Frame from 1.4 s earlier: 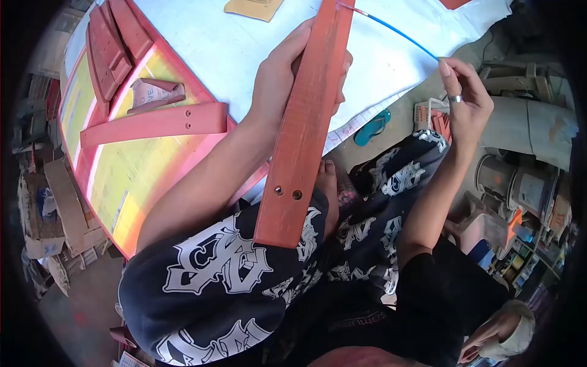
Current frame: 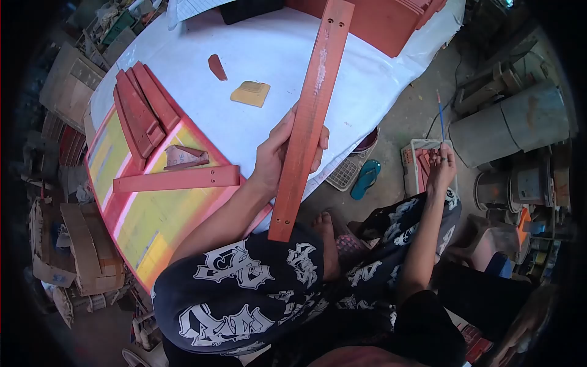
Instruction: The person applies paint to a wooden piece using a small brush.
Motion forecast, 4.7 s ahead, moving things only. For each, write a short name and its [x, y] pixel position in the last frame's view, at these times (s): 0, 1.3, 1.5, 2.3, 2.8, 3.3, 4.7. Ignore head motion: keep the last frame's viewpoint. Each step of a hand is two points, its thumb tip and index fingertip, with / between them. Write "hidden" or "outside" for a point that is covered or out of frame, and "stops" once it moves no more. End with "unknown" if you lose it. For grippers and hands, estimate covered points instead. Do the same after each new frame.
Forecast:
long reddish-brown wooden slat: [312, 115] [294, 122] [293, 128] [299, 148] stops
small blue paintbrush: [441, 119] hidden hidden [429, 121] [356, 83] [342, 90] [347, 82]
left hand: [288, 111]/[319, 100] [276, 106]/[307, 106] [277, 106]/[307, 104] [289, 110]/[313, 116] stops
right hand: [444, 146]/[441, 145] [375, 138]/[377, 137] [376, 139]/[379, 140] [475, 141]/[464, 135] [385, 52]/[375, 59] [366, 55]/[358, 62] [377, 61]/[368, 65]

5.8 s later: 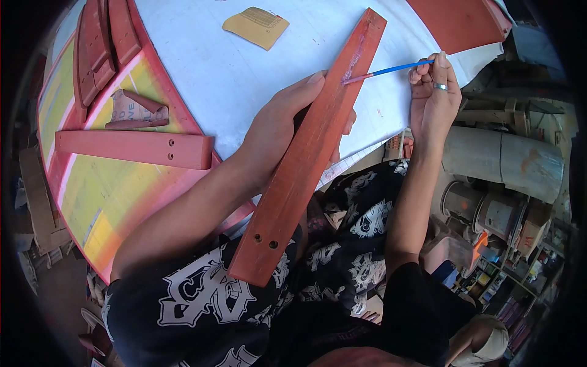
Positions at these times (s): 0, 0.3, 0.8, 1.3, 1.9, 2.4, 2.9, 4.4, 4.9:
small blue paintbrush: [391, 70] [389, 71] [388, 71] [386, 75] [395, 65] [398, 61] [389, 72] [389, 99] [391, 97]
right hand: [444, 60]/[428, 60] [443, 61]/[427, 60] [441, 60]/[425, 60] [440, 61]/[425, 60] [445, 61]/[431, 59] [447, 62]/[432, 58] [443, 67]/[428, 66] [449, 112]/[434, 105] [449, 111]/[434, 105]

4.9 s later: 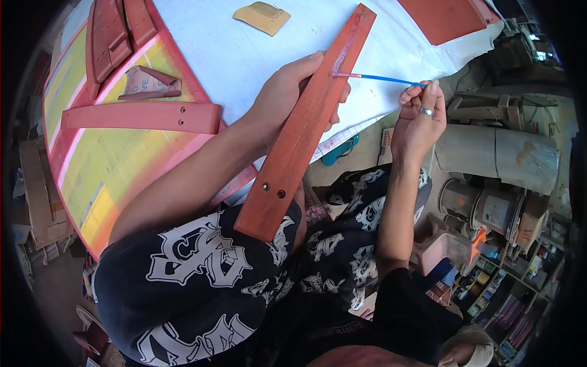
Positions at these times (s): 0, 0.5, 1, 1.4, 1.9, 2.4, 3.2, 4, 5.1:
long reddish-brown wooden slat: [313, 111] [314, 111] [313, 111] [312, 111] [311, 111] [311, 112] [312, 112] [312, 111] [327, 92]
small blue paintbrush: [382, 78] [381, 73] [378, 83] [372, 90] [373, 87] [373, 88] [372, 84] [369, 94] [458, 61]
left hand: [319, 53]/[348, 78] [320, 53]/[348, 78] [318, 54]/[344, 78] [319, 53]/[344, 75] [322, 53]/[343, 75] [321, 54]/[343, 76] [322, 53]/[344, 76] [319, 53]/[343, 75] [324, 44]/[356, 64]
right hand: [435, 87]/[421, 83] [435, 84]/[420, 81] [433, 89]/[419, 85] [430, 91]/[416, 88] [428, 88]/[412, 86] [428, 89]/[413, 84] [426, 86]/[411, 80] [426, 89]/[411, 83] [482, 122]/[477, 105]

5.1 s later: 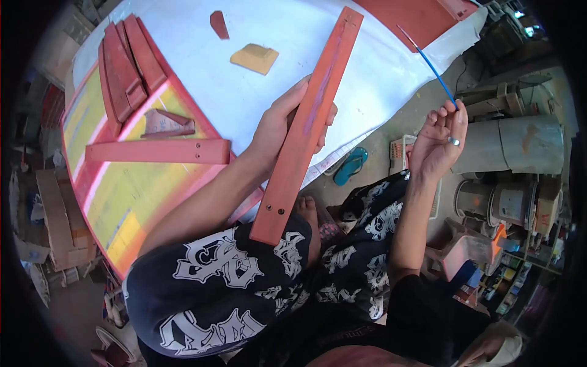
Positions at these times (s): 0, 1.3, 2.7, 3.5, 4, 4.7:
long reddish-brown wooden slat: [312, 119] [302, 128] stops
small blue paintbrush: [430, 64] [437, 148] hidden [355, 163] [345, 158] [338, 173]
right hand: [463, 117]/[456, 102] [444, 177]/[441, 173] [374, 134]/[376, 136] [398, 199]/[401, 191] [387, 190]/[391, 182] [383, 199]/[387, 190]

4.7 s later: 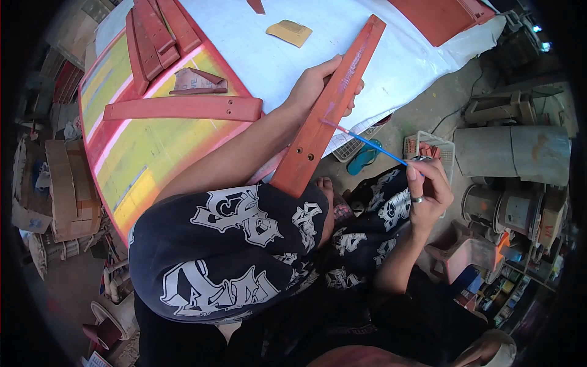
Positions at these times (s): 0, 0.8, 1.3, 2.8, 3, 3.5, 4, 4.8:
small blue paintbrush: [366, 141] [366, 144] [369, 137] [369, 121] [370, 135] stops
right hand: [407, 169]/[411, 161] [406, 169]/[410, 160] [405, 166]/[409, 157] [408, 153]/[411, 145] [406, 159]/[408, 151] [408, 162]/[411, 153] [410, 160]/[412, 153] [418, 159]/[418, 154]

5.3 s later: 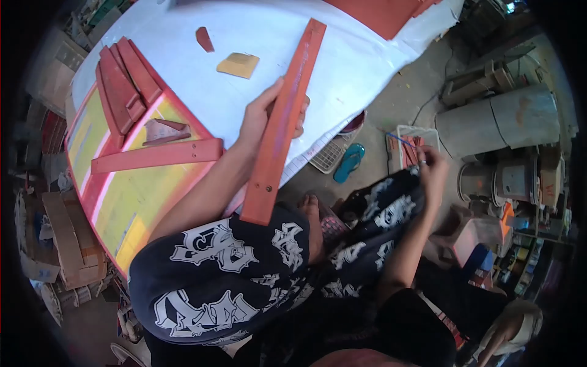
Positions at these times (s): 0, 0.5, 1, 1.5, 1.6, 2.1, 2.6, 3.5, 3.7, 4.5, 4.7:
long reddish-brown wooden slat: [286, 116] [290, 118] [295, 117] [297, 118] [297, 119] [297, 119] [292, 116] stops
small blue paintbrush: [399, 140] hidden hidden hidden hidden hidden [372, 128] [379, 123] stops
left hand: [280, 80]/[307, 91] [284, 81]/[308, 81] [289, 81]/[310, 83] [290, 83]/[311, 84] [290, 83]/[310, 83] [292, 85]/[315, 84] [285, 81]/[309, 79] stops
right hand: [420, 151]/[421, 148] [358, 122]/[360, 122] [352, 120]/[355, 118] [356, 118]/[359, 115] [359, 118]/[360, 116] [367, 126]/[368, 127] [383, 131]/[385, 131] [390, 123]/[390, 130] [389, 123]/[389, 128] stops

